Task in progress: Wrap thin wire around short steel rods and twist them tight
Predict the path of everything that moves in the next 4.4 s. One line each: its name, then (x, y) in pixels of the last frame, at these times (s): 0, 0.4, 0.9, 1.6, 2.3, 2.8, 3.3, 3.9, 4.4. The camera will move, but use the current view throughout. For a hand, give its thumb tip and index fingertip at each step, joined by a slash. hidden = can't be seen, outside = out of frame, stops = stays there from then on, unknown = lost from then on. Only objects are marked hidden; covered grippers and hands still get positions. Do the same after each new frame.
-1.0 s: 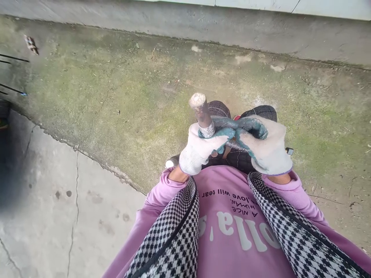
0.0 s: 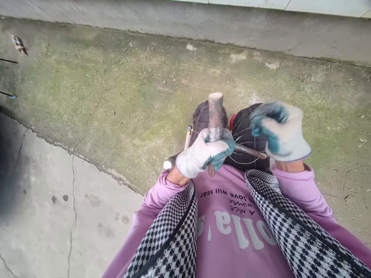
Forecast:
thick wire-wrapped steel rod: (214, 134) (213, 130) (217, 131) (214, 130) (214, 134) (212, 136) (214, 144) (215, 142) (216, 141)
thin wire strand: (241, 131) (234, 136) (240, 134) (237, 136) (233, 139) (240, 132) (240, 137) (240, 139) (242, 135)
left hand: (239, 139)/(222, 147) (240, 139)/(218, 145) (245, 136)/(224, 142) (239, 136)/(222, 144) (235, 139)/(223, 145) (233, 143)/(222, 148) (234, 167)/(224, 164) unknown
right hand: (251, 115)/(255, 122) (233, 143)/(231, 145) (237, 130)/(237, 135) (237, 132)/(235, 130) (235, 140)/(229, 139) (252, 122)/(250, 106) (250, 120)/(244, 120) (237, 127)/(242, 132) (247, 119)/(251, 136)

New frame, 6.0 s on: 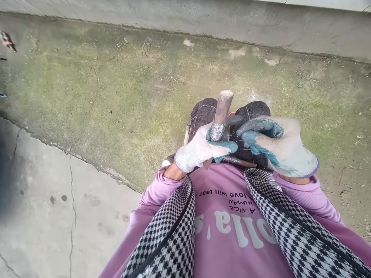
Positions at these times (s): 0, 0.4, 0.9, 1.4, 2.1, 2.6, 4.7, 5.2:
thick wire-wrapped steel rod: (217, 130) (221, 132) (221, 132) (221, 131) (210, 128) (206, 127) hidden (208, 136)
thin wire strand: (239, 139) hidden hidden hidden (231, 135) (228, 139) (224, 136) (230, 134)
left hand: (238, 155)/(237, 133) (238, 157)/(237, 133) (238, 156)/(238, 133) (239, 153)/(230, 136) (234, 133)/(222, 137) (228, 135)/(218, 134) unknown
right hand: (236, 135)/(239, 135) (233, 145)/(230, 144) (228, 142)/(228, 140) (229, 140)/(228, 135) (230, 137)/(227, 132) (229, 142)/(225, 140) (223, 147)/(225, 145) (224, 137)/(230, 133)

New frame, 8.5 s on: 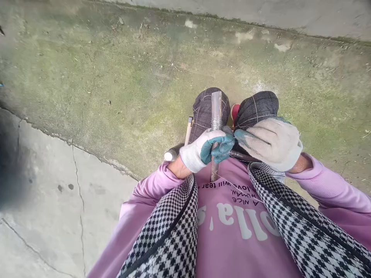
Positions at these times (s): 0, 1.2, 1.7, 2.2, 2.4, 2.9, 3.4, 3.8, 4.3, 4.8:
thick wire-wrapped steel rod: (216, 131) (214, 125) (221, 131) (204, 113) (175, 96) outside outside (176, 45) (198, 101) (202, 112)
slim wire-wrapped steel rod: (237, 154) (237, 154) (237, 154) (237, 154) (237, 154) (235, 148) (259, 89) (247, 94) (238, 98) (238, 98)
thin wire strand: (235, 137) hidden hidden (257, 119) (255, 111) (222, 102) (164, 87) (188, 97) (213, 107) (233, 115)
left hand: (241, 136)/(217, 144) (239, 131)/(223, 137) (230, 143)/(224, 142) (226, 119)/(219, 116) (203, 91)/(190, 95) outside unknown
right hand: (238, 136)/(233, 144) (238, 135)/(232, 138) (229, 139)/(228, 139) (278, 94)/(277, 104) (310, 86)/(297, 95) (240, 145)/(237, 135) (252, 89)/(265, 95) (229, 86)/(216, 79) (231, 130)/(221, 116) (242, 124)/(234, 126)

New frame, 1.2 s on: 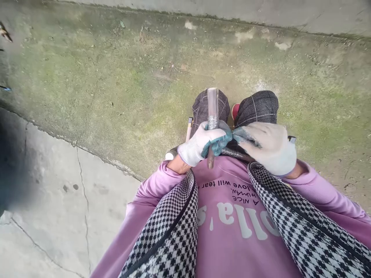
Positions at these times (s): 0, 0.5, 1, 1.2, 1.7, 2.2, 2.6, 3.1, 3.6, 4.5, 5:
thick wire-wrapped steel rod: (213, 126) (220, 132) (203, 114) (174, 97) outside outside (172, 49) (197, 102) (202, 113) (218, 106) (227, 102)
slim wire-wrapped steel rod: (234, 153) (234, 153) (234, 153) (234, 153) (235, 148) (258, 89) (247, 94) (237, 98) stops
thin wire strand: hidden hidden (256, 119) (255, 111) (221, 103) (163, 89) (187, 98) (212, 107) (232, 115) hidden hidden
left hand: (238, 131)/(222, 137) (230, 143)/(223, 142) (225, 119)/(218, 116) (201, 92)/(189, 97) outside/(92, 7) unknown
right hand: (237, 135)/(232, 138) (228, 139)/(228, 140) (276, 94)/(276, 104) (310, 86)/(297, 95) (241, 145)/(238, 135) (251, 89)/(265, 95) (227, 87)/(215, 80) (230, 130)/(220, 117) (241, 124)/(233, 126) (233, 122)/(228, 126) (238, 100)/(234, 106)

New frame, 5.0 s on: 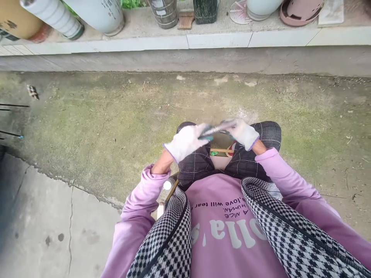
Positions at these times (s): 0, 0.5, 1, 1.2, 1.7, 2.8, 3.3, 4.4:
thick wire-wrapped steel rod: (212, 130) (218, 90) (226, 91) (218, 80) (223, 82) hidden (217, 75) (216, 74)
left hand: (207, 139)/(210, 133) (211, 101)/(215, 94) (220, 97)/(224, 93) (213, 90)/(215, 86) (219, 93)/(223, 88) unknown
right hand: (222, 128)/(219, 132) (224, 92)/(224, 95) (232, 87)/(230, 91) (222, 94)/(221, 97) (229, 87)/(228, 89) (223, 74)/(227, 76) (222, 74)/(226, 83) (221, 90)/(224, 91)

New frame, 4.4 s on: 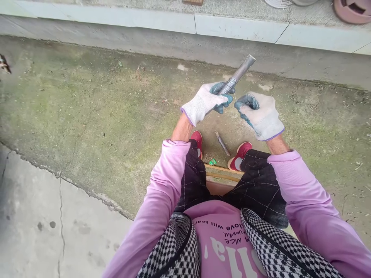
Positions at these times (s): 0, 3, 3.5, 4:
thick wire-wrapped steel rod: (230, 85) (220, 100) (221, 94) (222, 88)
left hand: (228, 100)/(236, 91) (215, 110)/(218, 110) unknown
right hand: (233, 107)/(237, 110) (233, 115)/(231, 116) (239, 100)/(237, 101) unknown

